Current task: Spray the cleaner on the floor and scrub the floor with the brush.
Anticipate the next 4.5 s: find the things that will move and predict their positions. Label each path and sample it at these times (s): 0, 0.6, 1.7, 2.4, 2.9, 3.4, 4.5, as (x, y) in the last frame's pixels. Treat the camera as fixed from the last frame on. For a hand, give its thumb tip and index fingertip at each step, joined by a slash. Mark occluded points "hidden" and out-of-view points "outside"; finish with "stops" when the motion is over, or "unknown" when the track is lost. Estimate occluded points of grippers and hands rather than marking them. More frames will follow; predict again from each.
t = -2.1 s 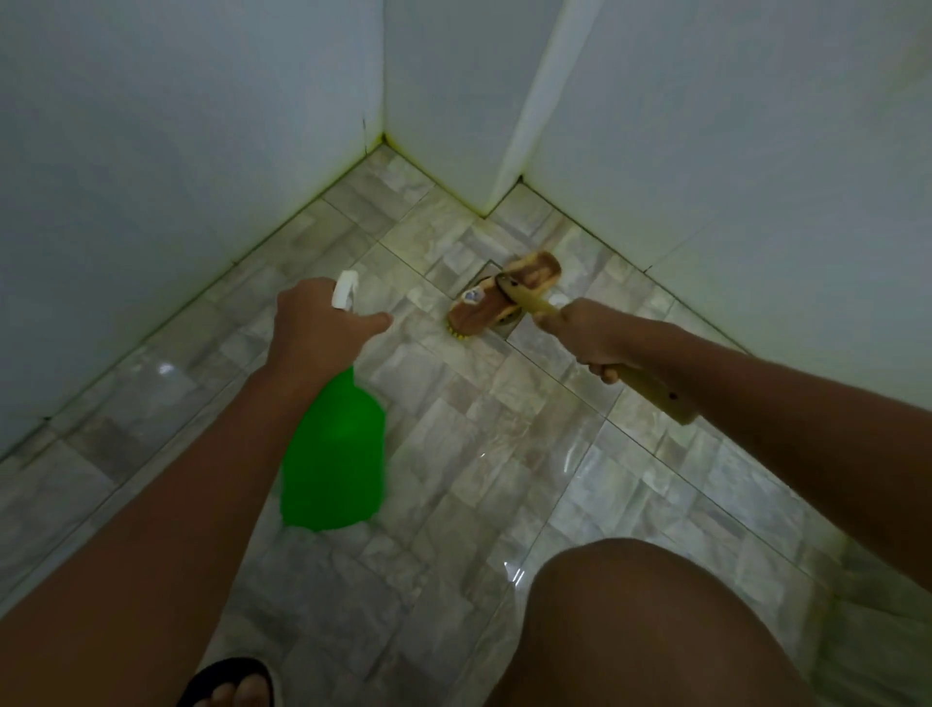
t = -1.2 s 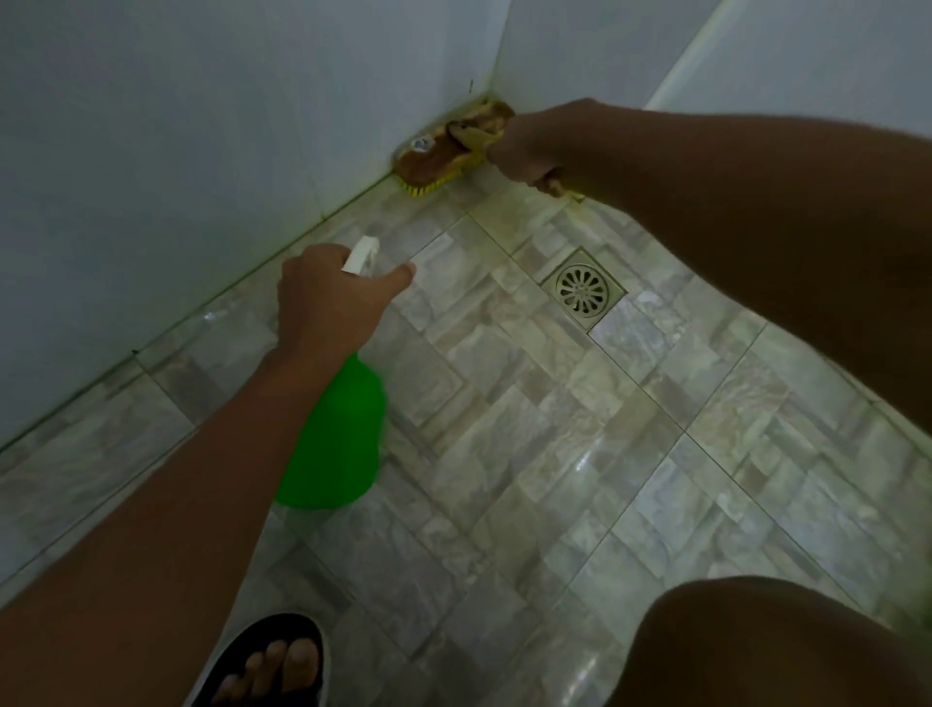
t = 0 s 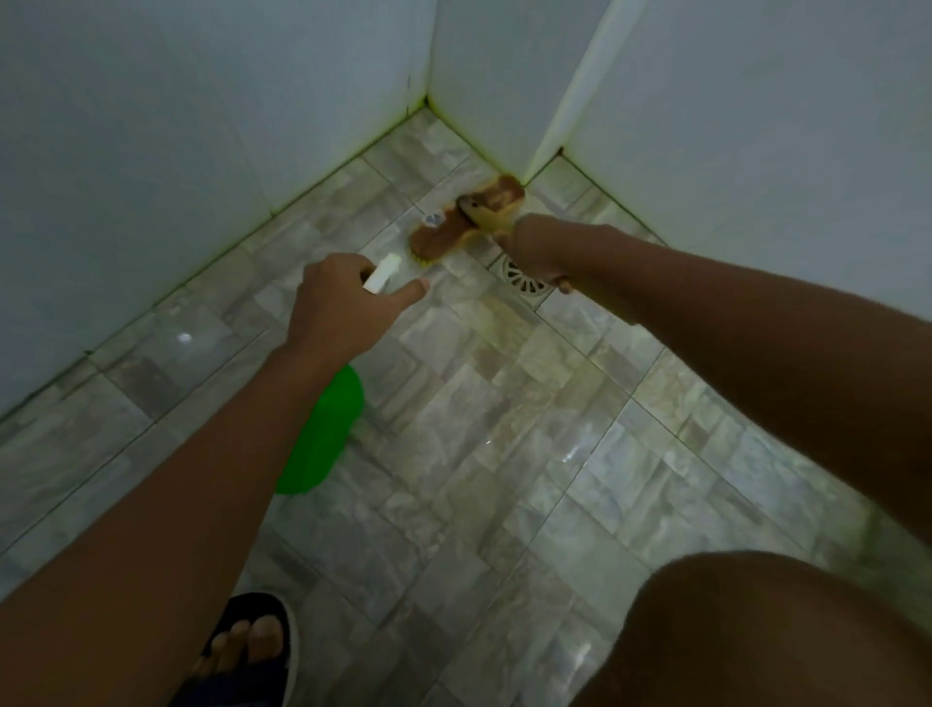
green spray bottle: (326, 417) (380, 394) (390, 396) (375, 401) (305, 408) (299, 415) (609, 468)
wooden scrub brush with yellow bristles: (481, 217) (612, 415) (571, 234) (576, 265) (464, 196) (454, 203) (870, 449)
left hand: (429, 279)/(367, 310) (499, 282)/(442, 307) (499, 279)/(445, 299) (460, 260)/(415, 291) (349, 243)/(310, 281) (364, 255)/(322, 295) (733, 410)/(688, 410)
right hand: (504, 231)/(522, 252) (643, 441)/(662, 463) (607, 248)/(604, 267) (594, 278)/(608, 304) (497, 208)/(505, 232) (476, 218)/(477, 234) (870, 475)/(883, 503)

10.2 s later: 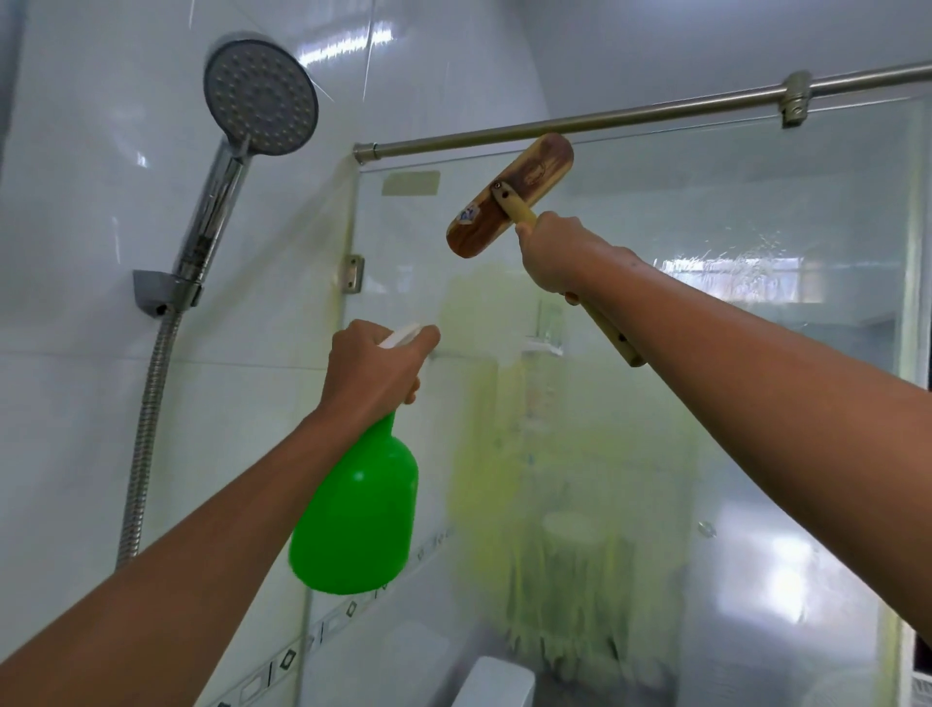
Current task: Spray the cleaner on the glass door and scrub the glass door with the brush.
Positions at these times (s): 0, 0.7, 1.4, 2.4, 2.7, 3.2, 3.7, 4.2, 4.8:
green spray bottle: (358, 491) (320, 488) (315, 486) (400, 493) (434, 490) (471, 496) (543, 534) (565, 596) (537, 640)
wooden scrub brush with yellow bristles: (515, 208) (489, 237) (451, 379) (541, 359) (645, 203) (727, 197) (733, 275) (742, 227) (715, 409)
left hand: (431, 328)/(416, 367) (393, 302)/(382, 343) (392, 301)/(381, 340) (471, 315)/(461, 357) (501, 315)/(490, 357) (542, 315)/(529, 357) (618, 346)/(607, 390) (652, 409)/(629, 459) (605, 440)/(597, 493)
right hand: (519, 226)/(539, 245) (500, 259)/(517, 271) (473, 392)/(499, 397) (569, 377)/(596, 385) (649, 227)/(667, 253) (728, 225)/(747, 255) (753, 301)/(767, 331) (747, 247)/(754, 279) (718, 448)/(725, 473)

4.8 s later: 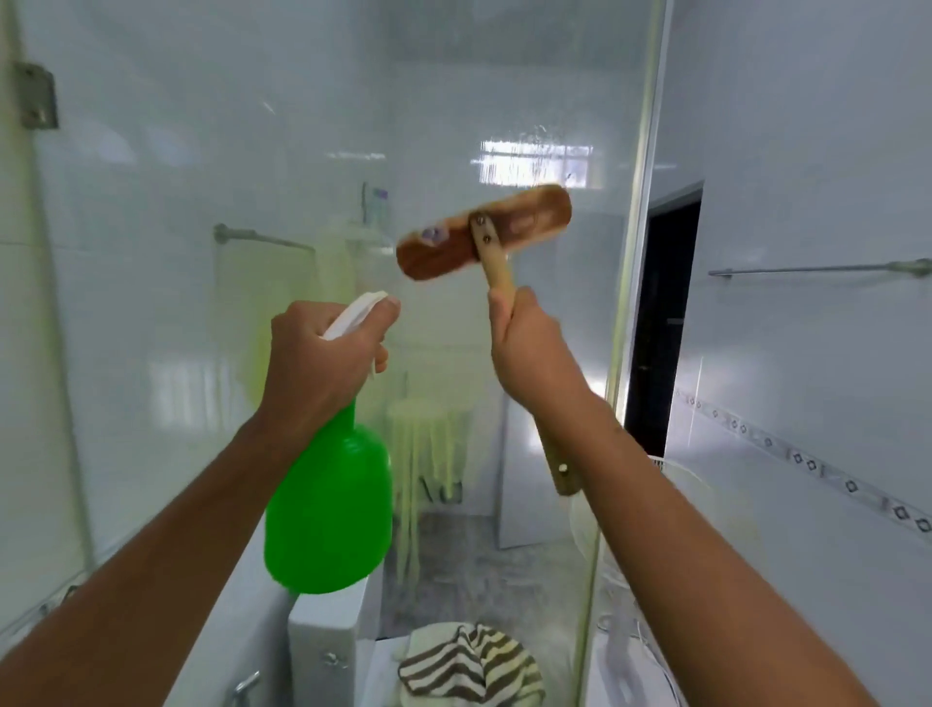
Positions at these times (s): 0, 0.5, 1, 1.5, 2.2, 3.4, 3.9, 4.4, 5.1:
green spray bottle: (332, 487) (312, 481) (214, 474) (165, 495) (50, 552) (171, 574) (299, 561) (384, 619) (325, 575)
wooden scrub brush with yellow bristles: (492, 254) (463, 340) (379, 93) (294, 388) (252, 312) (344, 393) (443, 433) (533, 212) (458, 381)
left hand: (391, 290)/(387, 345) (358, 279)/(358, 333) (282, 273)/(269, 325) (217, 279)/(219, 339) (129, 306)/(131, 369) (242, 335)/(240, 390) (345, 345)/(346, 398) (422, 401)/(423, 455) (378, 382)/(374, 432)
right hand: (493, 289)/(501, 313) (464, 375)/(476, 398) (384, 120)/(403, 159) (322, 404)/(357, 394) (279, 327)/(315, 322) (371, 419)/(399, 410) (456, 470)/(470, 477) (535, 230)/(523, 260) (455, 409)/(442, 439)

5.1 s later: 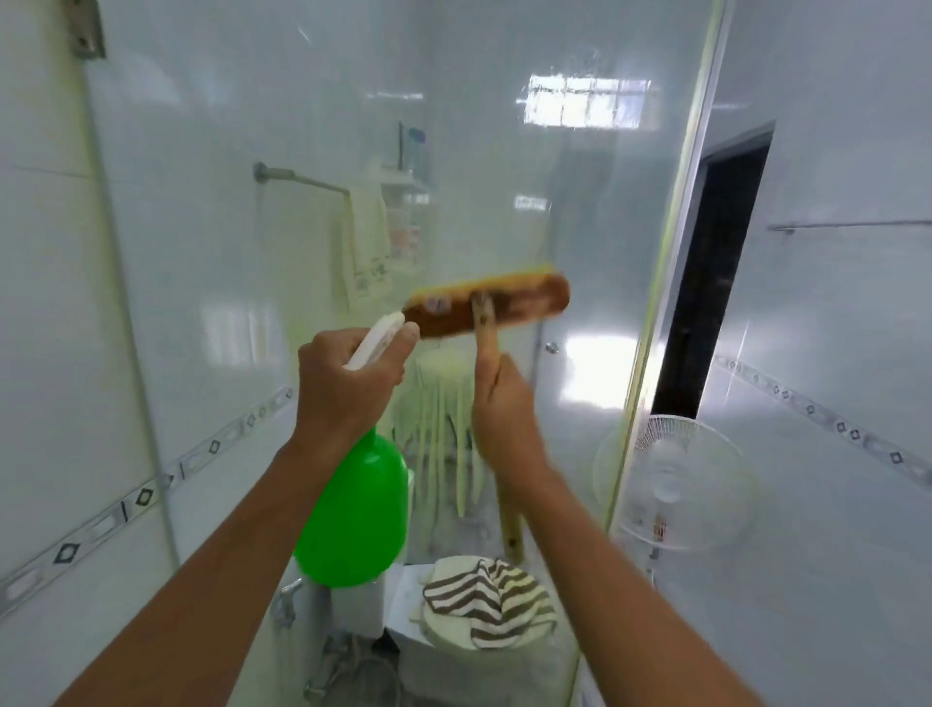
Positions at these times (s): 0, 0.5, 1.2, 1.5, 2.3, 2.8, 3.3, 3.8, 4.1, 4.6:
green spray bottle: (357, 491) (344, 491) (326, 504) (317, 487) (243, 423) (205, 427) (149, 451) (165, 489) (153, 516) (170, 568)
wooden scrub brush with yellow bristles: (486, 324) (508, 167) (492, 303) (440, 459) (426, 67) (358, 79) (308, 218) (283, 341) (323, 81) (313, 226)
left hand: (408, 319)/(404, 367) (392, 316)/(394, 361) (376, 334)/(377, 381) (363, 320)/(366, 367) (286, 254)/(285, 302) (250, 259)/(247, 308) (195, 265)/(194, 326) (217, 307)/(214, 360) (232, 344)/(224, 394) (242, 397)/(226, 449)
right hand: (482, 351)/(469, 379) (506, 173)/(495, 228) (486, 323)/(473, 357) (432, 481)/(420, 498) (419, 70)/(422, 133) (356, 85)/(359, 144) (309, 240)/(320, 233) (284, 359)/(274, 325) (324, 93)/(349, 142) (303, 248)/(320, 254)

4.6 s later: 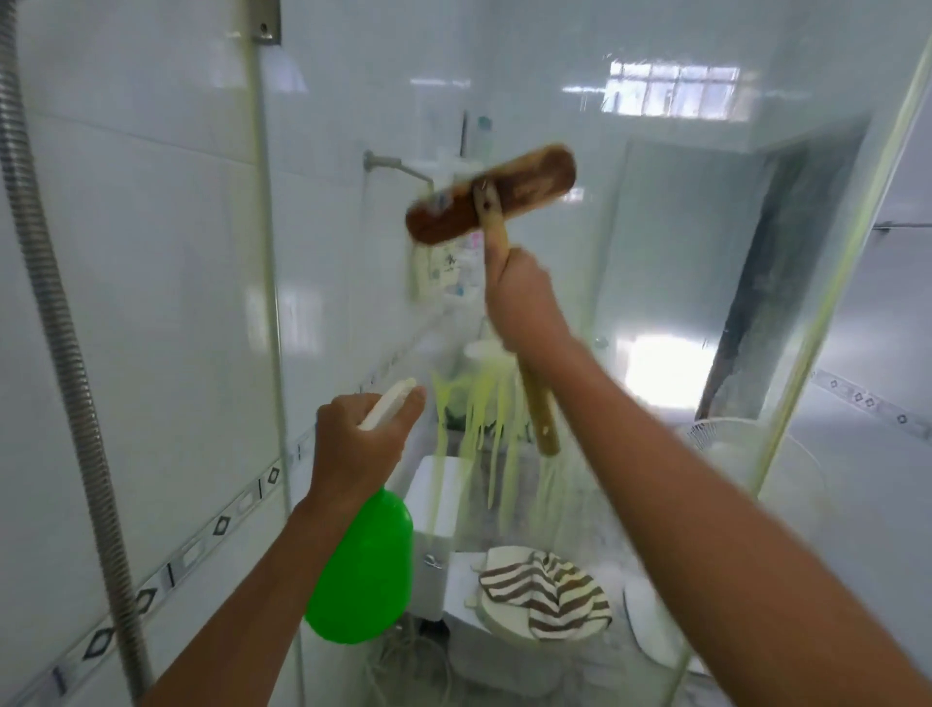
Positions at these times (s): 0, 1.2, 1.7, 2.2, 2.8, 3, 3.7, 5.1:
green spray bottle: (364, 550) (390, 564) (410, 550) (444, 564) (493, 569) (505, 567) (489, 626) (401, 629)
wooden scrub brush with yellow bristles: (492, 217) (546, 340) (549, 462) (568, 526) (626, 534) (684, 384) (676, 334) (534, 349)
left hand: (417, 386)/(399, 436) (434, 412)/(426, 456) (460, 399)/(455, 445) (495, 415)/(489, 461) (546, 416)/(537, 463) (562, 420)/(551, 466) (546, 478)/(537, 524) (439, 498)/(424, 530)
right hand: (489, 239)/(487, 245) (541, 363)/(528, 393) (543, 485)/(527, 505) (566, 551)/(552, 570) (626, 552)/(609, 580) (678, 404)/(655, 437) (666, 349)/(647, 382) (530, 378)/(524, 405)

